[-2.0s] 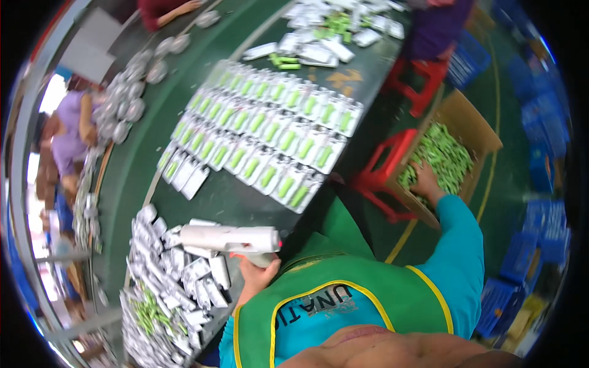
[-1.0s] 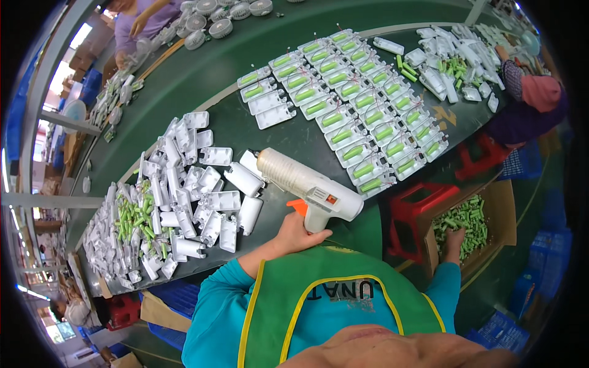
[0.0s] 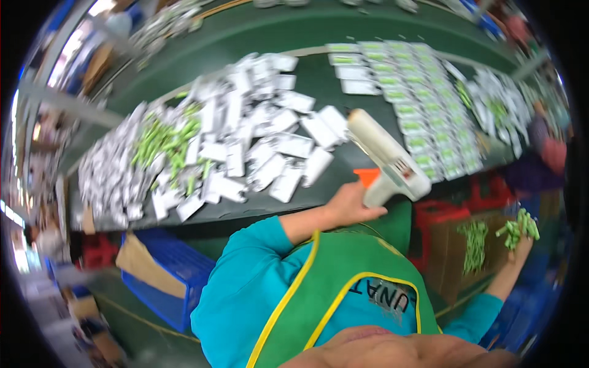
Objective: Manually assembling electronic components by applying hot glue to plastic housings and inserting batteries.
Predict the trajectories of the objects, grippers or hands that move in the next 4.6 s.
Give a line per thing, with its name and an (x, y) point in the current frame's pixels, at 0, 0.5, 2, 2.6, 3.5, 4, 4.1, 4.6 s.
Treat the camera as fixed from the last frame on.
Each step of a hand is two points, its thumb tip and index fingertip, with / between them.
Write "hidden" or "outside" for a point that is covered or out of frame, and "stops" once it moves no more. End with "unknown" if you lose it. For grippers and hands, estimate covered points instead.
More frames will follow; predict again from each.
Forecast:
white hot glue gun: (390, 160) (325, 169) (356, 182) (353, 173) (367, 171) (398, 167) (399, 163) (412, 160)
handful of green batteries: (518, 228) (301, 90) (223, 128) stops
left hand: (383, 213)/(376, 186) (334, 209)/(331, 186) (349, 208)/(352, 187) (356, 207)/(362, 189) (359, 206)/(365, 181) (376, 206)/(377, 182) (377, 203)/(378, 179) (384, 202)/(388, 176)
right hand: (525, 221)/(528, 213) (292, 92)/(283, 79) (447, 258)/(464, 250) (429, 260)/(447, 244) (433, 250)/(445, 241) (441, 243)/(445, 240) (444, 249)/(447, 246) (461, 259)/(462, 254)

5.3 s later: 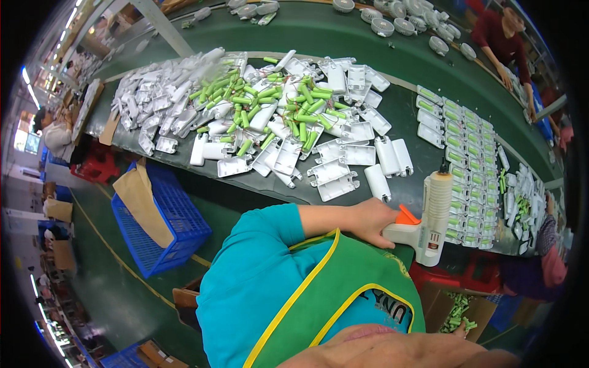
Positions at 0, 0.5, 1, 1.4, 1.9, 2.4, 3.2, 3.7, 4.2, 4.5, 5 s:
white hot glue gun: (434, 221) (420, 211) (391, 189) (396, 174) (395, 169) (378, 171) (460, 194) (510, 218) (490, 228) (488, 228) (486, 232)
handful of green batteries: (466, 325) (491, 316) (497, 117) (210, 38) (180, 86) stops
white plastic housing: (402, 157) (402, 157) (402, 157) (402, 157) (402, 157) (402, 157) (402, 157) (403, 160) (426, 170) stops
white plastic housing: (387, 156) (387, 156) (387, 156) (387, 156) (387, 156) (387, 156) (387, 156) (392, 161) (427, 173) stops
white plastic housing: hidden hidden hidden hidden hidden hidden hidden hidden hidden (408, 191) (397, 203)
left hand: (387, 246)/(396, 224) (371, 241)/(390, 214) (344, 225)/(353, 197) (347, 202)/(354, 191) (349, 201)/(354, 190) (345, 216)/(340, 193) (424, 243)/(426, 211) (378, 158)/(403, 154) (410, 180)/(424, 167) (402, 200)/(412, 189) (414, 165)/(425, 162)
right hand: (477, 317)/(479, 318) (510, 301)/(511, 300) (506, 115)/(501, 87) (185, 48)/(181, 41) (161, 62)/(157, 50) (276, 1)/outside (437, 224)/(435, 182) (509, 242)/(493, 215) (485, 248)/(473, 225) (480, 248)/(470, 226) (478, 250)/(469, 229)

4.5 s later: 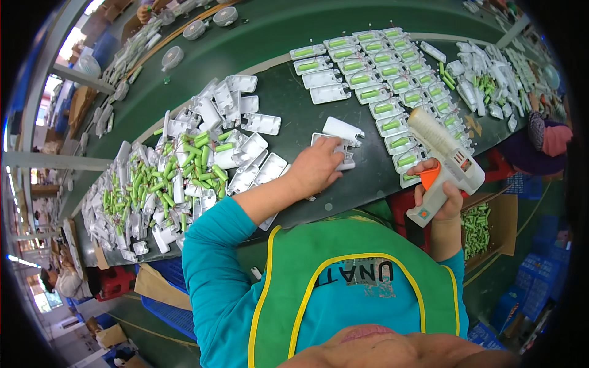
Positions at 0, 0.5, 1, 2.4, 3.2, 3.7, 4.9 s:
white hot glue gun: (447, 154) (448, 158) (446, 156) (443, 164) (440, 160) stops
white plastic housing: (343, 130) (345, 131) (338, 133) (338, 104) stops
white plastic housing: (329, 142) (329, 142) (336, 152) (347, 120) stops
white plastic housing: (342, 161) (338, 179) (338, 179) (353, 170) (367, 134) (359, 137) (359, 137)
left hand: (338, 175)/(341, 160) (334, 131)/(344, 119) (329, 149)/(328, 138) (336, 173)/(338, 168) (359, 151)/(355, 146) (311, 104)/(308, 99) (304, 83)/(298, 70)

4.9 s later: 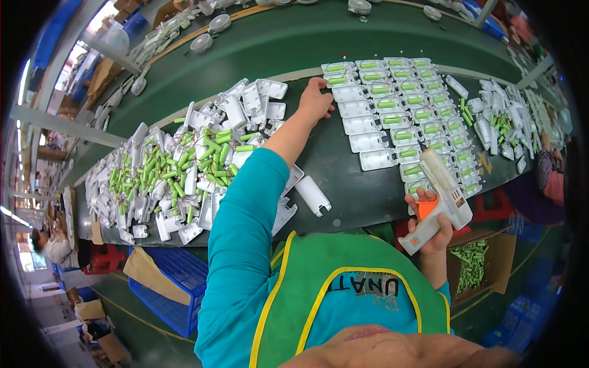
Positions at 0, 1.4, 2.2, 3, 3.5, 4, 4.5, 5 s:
white hot glue gun: (446, 191) (450, 209) (504, 154) (432, 190) (430, 195) (438, 207) (454, 204) (455, 190)
white plastic housing: (313, 195) (384, 188) (381, 177) stops
white plastic housing: (292, 178) (292, 178) (292, 177) (327, 194) (328, 193) (334, 198) (389, 220) (395, 212)
white plastic housing: (283, 216) (283, 216) (283, 216) (287, 209) (290, 206) (322, 182) (389, 201) (393, 192)
left hand: (330, 98)/(326, 84) (375, 198)/(381, 191) (301, 184)/(294, 175) (309, 203)/(316, 200) (293, 221)/(286, 219) (322, 199)/(317, 194) (378, 215)/(378, 210) (383, 208)/(385, 200)
right hand: (443, 214)/(428, 190) (444, 234)/(433, 203) (507, 198)/(484, 145) (424, 231)/(415, 196) (422, 234)/(413, 203) (425, 246)/(420, 211) (437, 243)/(438, 205) (443, 228)/(442, 192)

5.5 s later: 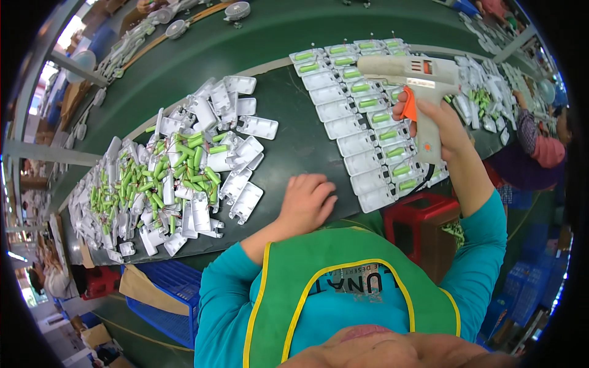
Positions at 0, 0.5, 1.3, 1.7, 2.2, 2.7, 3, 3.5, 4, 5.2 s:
white hot glue gun: (414, 74) (360, 70) (356, 70) (362, 69) (366, 69) (370, 74) (370, 75) (373, 77) (367, 74) (355, 64)
green battery: hidden hidden hidden (194, 140) (206, 112) (297, 100) (313, 77) (321, 80) (322, 81) (316, 81)
left hand: (333, 200)/(332, 189) (230, 200)/(224, 192) (196, 186)/(192, 179) (193, 145)/(192, 138) (211, 122)/(206, 112) (288, 108)/(292, 105) (305, 86)/(302, 81) (315, 84)/(315, 81) (317, 85)/(315, 82) (385, 157)/(376, 129)
right hand: (420, 100)/(402, 96) (360, 89)/(357, 95) (363, 84)/(357, 93) (371, 78)/(360, 89) (374, 81)/(364, 91) (374, 88)/(366, 96) (372, 89)/(367, 98) (376, 93)/(371, 101) (368, 95)/(366, 101) (352, 108)/(341, 93)

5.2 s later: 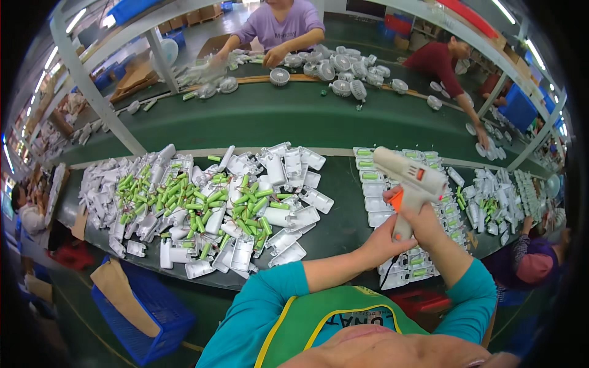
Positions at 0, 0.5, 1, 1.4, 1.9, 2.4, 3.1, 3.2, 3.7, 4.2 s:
white hot glue gun: (411, 174) (404, 182) (404, 187) (403, 190) (404, 196) (399, 196) (390, 207) (386, 203) (399, 207) (429, 196)
translucent glue stick: hidden hidden hidden outside (493, 43) (503, 282) (483, 246) (476, 255) (481, 248) (494, 236)
left hand: (415, 245)/(410, 225) (399, 241)/(391, 222) (394, 241)/(387, 222) (392, 243)/(385, 226) (390, 249)/(382, 229) (392, 256)/(390, 234) (391, 268)/(387, 247) (392, 264)/(386, 238) (398, 269)/(388, 244) (417, 262)/(404, 243)
right hand: (404, 205)/(397, 193) outside outside outside unknown

